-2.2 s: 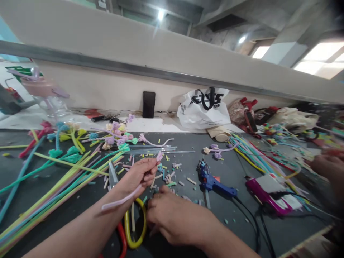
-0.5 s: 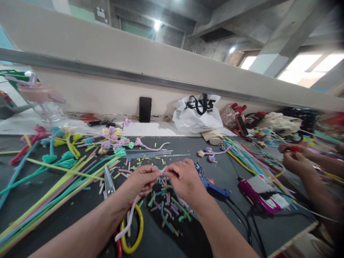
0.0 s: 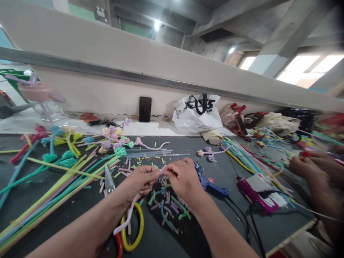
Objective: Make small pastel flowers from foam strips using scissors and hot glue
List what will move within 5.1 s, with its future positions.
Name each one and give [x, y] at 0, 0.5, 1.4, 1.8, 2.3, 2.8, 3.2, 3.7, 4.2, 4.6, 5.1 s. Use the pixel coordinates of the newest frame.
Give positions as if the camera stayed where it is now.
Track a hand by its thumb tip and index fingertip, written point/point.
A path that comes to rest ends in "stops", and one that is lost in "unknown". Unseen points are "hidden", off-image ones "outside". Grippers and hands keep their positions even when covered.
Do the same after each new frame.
lilac foam flower with long stem: [135, 199] [135, 200] [137, 214] [139, 199] [142, 201] [141, 204] [139, 207] [147, 201] [155, 217] [144, 213] [140, 210]
left hand: [161, 172]/[156, 179] [163, 174]/[156, 180] [164, 176]/[159, 187] [162, 173]/[159, 182] [165, 176]/[164, 184] [166, 179]/[164, 183] [168, 180]/[165, 184] [166, 175]/[166, 173] [171, 185]/[170, 179] [173, 181]/[166, 187] [168, 180]/[163, 186]
right hand: [165, 170]/[165, 175] [164, 173]/[163, 175] [167, 174]/[165, 175] [166, 176]/[162, 165] [165, 176]/[165, 174] [164, 178]/[163, 177] [164, 176]/[165, 179] [169, 173]/[171, 175] [171, 173]/[172, 175] [166, 178]/[166, 179] [168, 175]/[167, 175]

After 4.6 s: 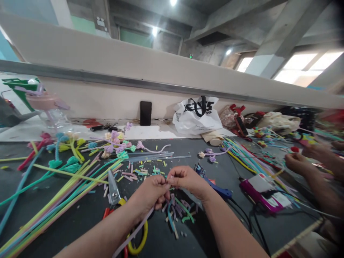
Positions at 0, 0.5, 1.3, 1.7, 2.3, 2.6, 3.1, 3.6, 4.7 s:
lilac foam flower with long stem: [147, 216] [144, 213] [138, 208] [138, 207] [139, 207] [140, 205] [143, 203] [140, 201] [144, 200]
blue hot glue gun: [212, 185] [212, 185] [212, 185] [212, 185] [212, 185] [212, 185] [206, 180] [198, 180] [186, 188]
left hand: [175, 184]/[168, 190] [170, 183]/[166, 189] [156, 170]/[155, 173] [155, 170]/[154, 173] [157, 171]/[154, 175] [158, 171]/[157, 175] [160, 175]/[159, 177] [160, 172]/[157, 175] [162, 168]/[159, 176]
right hand: [169, 181]/[168, 182] [170, 178]/[169, 178] [203, 136]/[203, 127] [165, 175]/[157, 174] [173, 199]/[167, 200] [171, 199]/[168, 202] [216, 192]/[208, 176] [190, 187]/[187, 176] [179, 192]/[180, 191]

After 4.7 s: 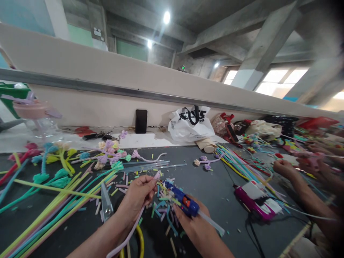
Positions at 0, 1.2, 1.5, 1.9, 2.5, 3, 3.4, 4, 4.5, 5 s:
lilac foam flower with long stem: [140, 215] [133, 211] [133, 211] [135, 214] [141, 221] [144, 227] [145, 225] [145, 228] [148, 225] [146, 228]
blue hot glue gun: [183, 199] [188, 201] [186, 199] [189, 190] [190, 186] [199, 191] stops
left hand: [158, 179]/[156, 187] [155, 184]/[155, 185] [157, 185]/[155, 189] [159, 185]/[156, 191] [166, 192]/[161, 198] [169, 194]/[164, 198] [168, 190]/[165, 201] [166, 195]/[161, 201] [169, 200]/[165, 200] [168, 196]/[164, 194]
right hand: [176, 204]/[177, 203] [180, 205]/[179, 203] [179, 205]/[178, 203] [190, 196]/[188, 193] [195, 187]/[191, 178] [169, 187]/[169, 188] [171, 189]/[170, 191] [170, 191]/[168, 195] stops

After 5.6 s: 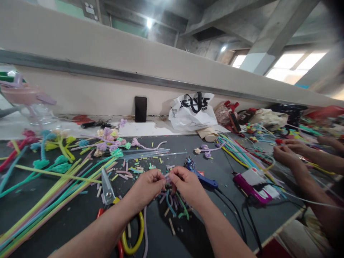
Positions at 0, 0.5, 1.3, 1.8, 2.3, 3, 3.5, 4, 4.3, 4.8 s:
lilac foam flower with long stem: [145, 211] [145, 211] [140, 233] [140, 227] [140, 207] [134, 203] [132, 198] stops
left hand: [166, 182]/[164, 184] [168, 181]/[165, 183] [166, 186]/[172, 188] [167, 180]/[166, 192] [167, 180]/[167, 187] [158, 173]/[160, 177] [151, 165]/[153, 167] stops
right hand: [170, 176]/[171, 180] [169, 179]/[171, 180] [169, 176]/[172, 179] [172, 172]/[170, 176] [170, 172]/[170, 177] [187, 169]/[184, 160] [173, 174]/[168, 174] [177, 168]/[172, 168] [178, 164]/[173, 162] [167, 192]/[165, 193]

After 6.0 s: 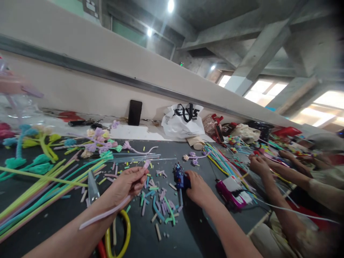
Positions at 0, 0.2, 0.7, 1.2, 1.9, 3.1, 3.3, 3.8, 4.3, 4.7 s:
lilac foam flower with long stem: [123, 204] [124, 204] [125, 210] [125, 212] [127, 212] [124, 205] [124, 201] [120, 201] [121, 201] [123, 208]
blue hot glue gun: [181, 178] [189, 172] [170, 191] [167, 194] [167, 192] [173, 187] [183, 176] [180, 180] [174, 168] [174, 168]
left hand: [146, 171]/[147, 175] [147, 170]/[148, 175] [149, 171]/[147, 177] [148, 170]/[146, 177] [147, 171]/[148, 177] [150, 172]/[150, 178] [149, 174]/[150, 177] [146, 172]/[148, 174] [146, 172]/[148, 175] [151, 176]/[150, 183]
right hand: [191, 190]/[184, 174] [191, 183]/[189, 171] [167, 196]/[166, 190] [166, 199]/[165, 192] [164, 198]/[165, 197] [169, 191]/[170, 189] [178, 185]/[181, 181] [189, 184]/[184, 174] [146, 206]/[142, 208] [162, 192]/[156, 192]

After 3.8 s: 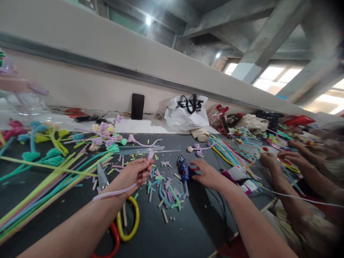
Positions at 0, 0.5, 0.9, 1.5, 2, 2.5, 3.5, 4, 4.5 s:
lilac foam flower with long stem: [129, 188] [130, 189] [132, 194] [133, 205] [133, 205] [135, 206] [136, 205] [134, 193] [134, 191]
blue hot glue gun: [185, 171] [179, 158] stops
left hand: [152, 162]/[154, 164] [152, 163]/[154, 165] [157, 166]/[156, 173] [159, 176]/[158, 182] [160, 176]/[159, 183] [161, 178]/[158, 184] [165, 175]/[157, 184] [159, 167]/[160, 175] [156, 167]/[157, 172]
right hand: [195, 174]/[190, 165] [153, 194]/[150, 195] [168, 180]/[162, 181] [172, 170]/[168, 173] [172, 170]/[170, 173] [174, 171]/[170, 174] [170, 172]/[166, 173] [178, 164]/[174, 162] [160, 167]/[158, 163]

